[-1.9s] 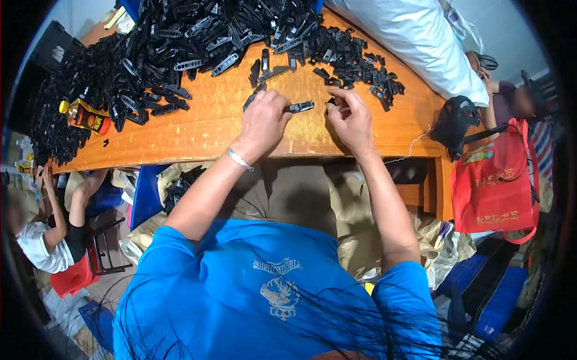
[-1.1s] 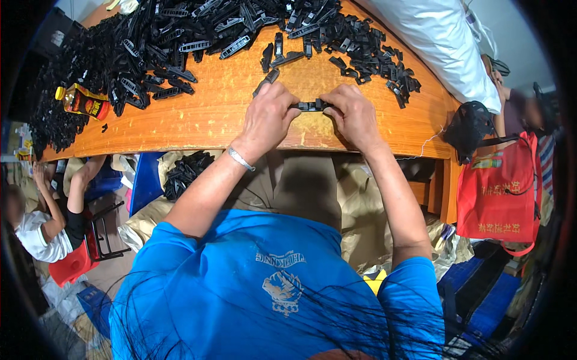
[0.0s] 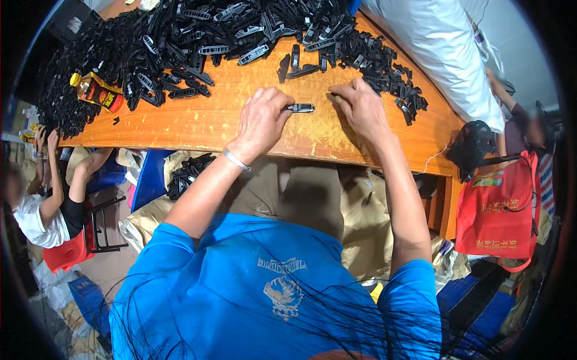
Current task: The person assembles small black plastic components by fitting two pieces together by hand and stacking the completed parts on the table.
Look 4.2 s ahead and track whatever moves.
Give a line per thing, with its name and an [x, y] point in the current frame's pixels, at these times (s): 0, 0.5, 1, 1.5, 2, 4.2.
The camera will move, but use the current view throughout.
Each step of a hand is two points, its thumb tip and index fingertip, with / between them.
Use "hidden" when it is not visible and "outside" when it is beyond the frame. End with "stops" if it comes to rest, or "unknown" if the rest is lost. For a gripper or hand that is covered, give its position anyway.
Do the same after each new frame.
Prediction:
small black plastic cap: [334, 94] [326, 107] [306, 112] hidden hidden hidden
long black plastic clip: [303, 71] [303, 71] [303, 71] [303, 71] [315, 79] hidden
small black plastic cap: hidden [362, 91] [362, 91] [360, 92] [343, 103] hidden
long black plastic clip: [284, 67] [284, 67] [284, 67] [284, 67] [284, 67] [287, 88]
left hand: [288, 113]/[290, 103] [286, 115]/[285, 107] [291, 117]/[290, 109] [198, 118]/[204, 105] [316, 77]/[303, 72] [284, 101]/[282, 89]
right hand: [337, 97]/[337, 90] [327, 116]/[330, 105] [310, 115]/[312, 107] [361, 99]/[357, 91] [341, 109]/[343, 103] [343, 117]/[342, 113]

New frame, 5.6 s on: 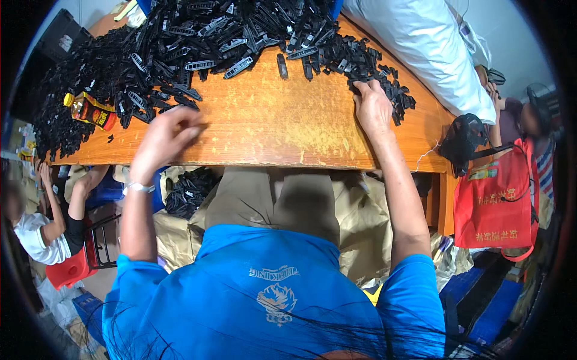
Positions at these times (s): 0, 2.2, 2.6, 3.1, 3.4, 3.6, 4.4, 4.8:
long black plastic clip: [307, 67] [307, 67] [304, 81] [286, 113] [290, 108] [252, 129] hidden hidden
small black plastic cap: hidden [360, 90] [340, 114] [304, 112] [295, 106] [261, 130] hidden hidden
long black plastic clip: [303, 53] [303, 53] [303, 53] [303, 53] [303, 53] [303, 53] [297, 72] [278, 99]
small black plastic cap: hidden hidden hidden hidden hidden hidden [335, 93] [322, 112]
left hand: [195, 132]/[199, 118] [281, 87]/[282, 74] [298, 89]/[294, 83] [281, 118]/[279, 109] [284, 117]/[280, 109] [241, 135]/[238, 127] [286, 77]/[284, 72] [272, 103]/[268, 94]
right hand: [356, 95]/[357, 86] [363, 94]/[362, 84] [343, 117]/[346, 112] [307, 119]/[309, 109] [295, 116]/[297, 108] [301, 118]/[304, 111] [334, 99]/[336, 88] [320, 117]/[323, 108]

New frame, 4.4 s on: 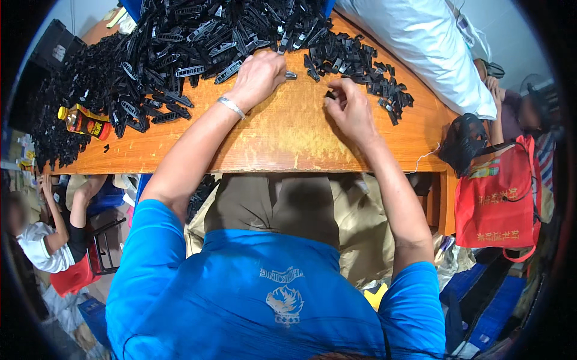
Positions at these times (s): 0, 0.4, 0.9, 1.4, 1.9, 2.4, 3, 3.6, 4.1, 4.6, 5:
long black plastic clip: [288, 76] [268, 106] [263, 103] [187, 176] hidden hidden hidden hidden hidden hidden hidden
small black plastic cap: [331, 94] [318, 114] [279, 103] [188, 170] hidden hidden hidden hidden hidden hidden hidden
long black plastic clip: hidden hidden hidden hidden hidden [308, 87] [288, 106] hidden hidden hidden hidden
small black plastic cap: hidden hidden hidden hidden hidden [336, 116] [305, 104] hidden hidden hidden hidden
left hand: [281, 79]/[279, 73] [266, 106]/[262, 97] [267, 108]/[266, 100] [180, 152]/[182, 140] [304, 74]/[312, 64] [302, 94]/[303, 83] [280, 111]/[278, 103] [187, 153]/[191, 136] [330, 46]/[336, 34] [300, 82]/[308, 70] [282, 90]/[284, 80]
right hand: [330, 100]/[332, 89] [316, 119]/[319, 110] [286, 106]/[284, 98] [335, 104]/[336, 97] [341, 94]/[339, 88] [341, 118]/[343, 115] [306, 109]/[307, 100] [310, 85]/[313, 79] [315, 80]/[320, 70] [335, 96]/[329, 83] [328, 100]/[327, 88]

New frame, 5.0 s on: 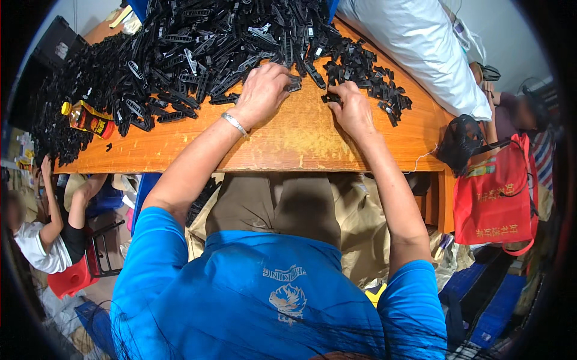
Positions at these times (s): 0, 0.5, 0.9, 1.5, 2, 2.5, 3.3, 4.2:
long black plastic clip: [292, 86] [289, 124] [285, 125] [236, 149] hidden hidden hidden hidden
small black plastic cap: [331, 98] [331, 100] [300, 121] [247, 147] hidden hidden hidden hidden
long black plastic clip: [225, 99] [225, 99] [225, 99] [225, 99] [233, 104] [239, 114] [247, 119] [248, 119]
small black plastic cap: hidden [240, 105] [240, 105] [240, 105] [254, 109] [281, 124] [261, 111] [259, 114]
left hand: [286, 92]/[288, 82] [285, 129]/[285, 119] [278, 130]/[275, 123] [227, 156]/[225, 147] [224, 109]/[220, 101] [235, 125]/[231, 116] [242, 128]/[237, 122] [242, 126]/[239, 119]
right hand: [330, 102]/[329, 90] [331, 105]/[337, 97] [303, 127]/[302, 117] [260, 143]/[261, 134] [248, 114]/[255, 104] [282, 125]/[286, 115] [266, 115]/[265, 106] [263, 119]/[266, 112]

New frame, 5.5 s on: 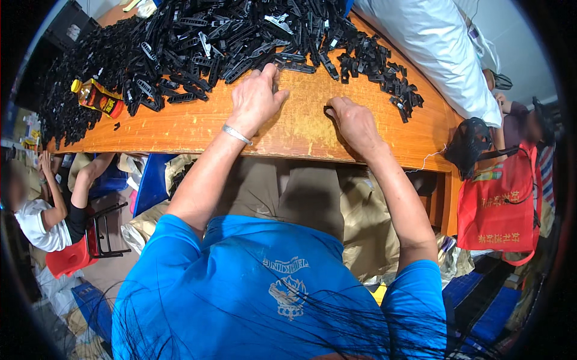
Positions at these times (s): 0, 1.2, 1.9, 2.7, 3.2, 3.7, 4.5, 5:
long black plastic clip: [275, 83] [254, 124] hidden hidden hidden hidden hidden hidden
small black plastic cap: [328, 111] [261, 124] hidden hidden hidden hidden hidden hidden
long black plastic clip: hidden hidden [266, 71] [260, 102] [208, 142] hidden hidden hidden
small black plastic cap: hidden hidden [288, 101] [277, 97] [218, 141] hidden hidden hidden
long black plastic clip: hidden hidden hidden hidden hidden [251, 66] [272, 100] [261, 100]
small black plastic cap: hidden [278, 73] [278, 73] [278, 73] [278, 73] [281, 75] [269, 116] [275, 96]
left hand: [284, 89]/[273, 79] [249, 131]/[246, 121] [261, 79]/[256, 74] [257, 109]/[253, 101] [194, 144]/[194, 134] [242, 78]/[240, 70] [268, 118]/[267, 107] [259, 105]/[254, 96]
right hand: [329, 112]/[332, 108] [269, 127]/[271, 118] [294, 106]/[293, 103] [279, 102]/[280, 93] [255, 120]/[259, 113] [288, 81]/[286, 76] [277, 119]/[278, 113] [279, 105]/[279, 94]

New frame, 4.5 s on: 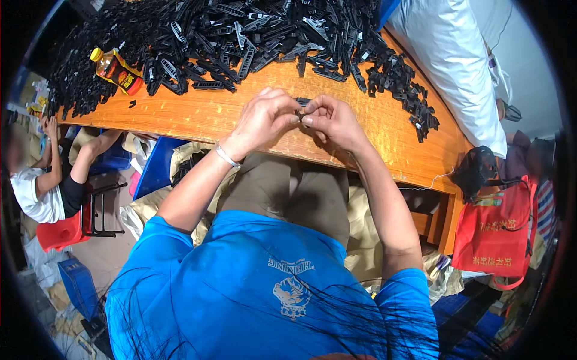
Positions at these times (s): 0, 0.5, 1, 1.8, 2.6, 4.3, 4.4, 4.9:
long black plastic clip: [301, 102] [288, 100] [277, 103] hidden hidden hidden hidden hidden
small black plastic cap: [301, 117] [308, 98] [287, 101] hidden hidden hidden hidden hidden
long black plastic clip: hidden hidden hidden [329, 82] [307, 106] [228, 124] stops
small black plastic cap: hidden hidden hidden [369, 92] [324, 104] [234, 129] stops
long black plastic clip: hidden hidden hidden hidden hidden [353, 90] [345, 98] [338, 104]
left hand: [295, 118]/[296, 108] [286, 104]/[282, 94] [273, 108]/[273, 101] [319, 80]/[320, 73] [300, 111]/[298, 102] [345, 96]/[339, 89] [334, 100]/[329, 94] [324, 105]/[324, 99]
right hand: [304, 121]/[304, 115] [306, 108]/[308, 96] [285, 110]/[286, 101] [367, 98]/[373, 93] [326, 110]/[329, 103] [366, 114]/[369, 112] [364, 110]/[367, 107] [354, 110]/[356, 100]

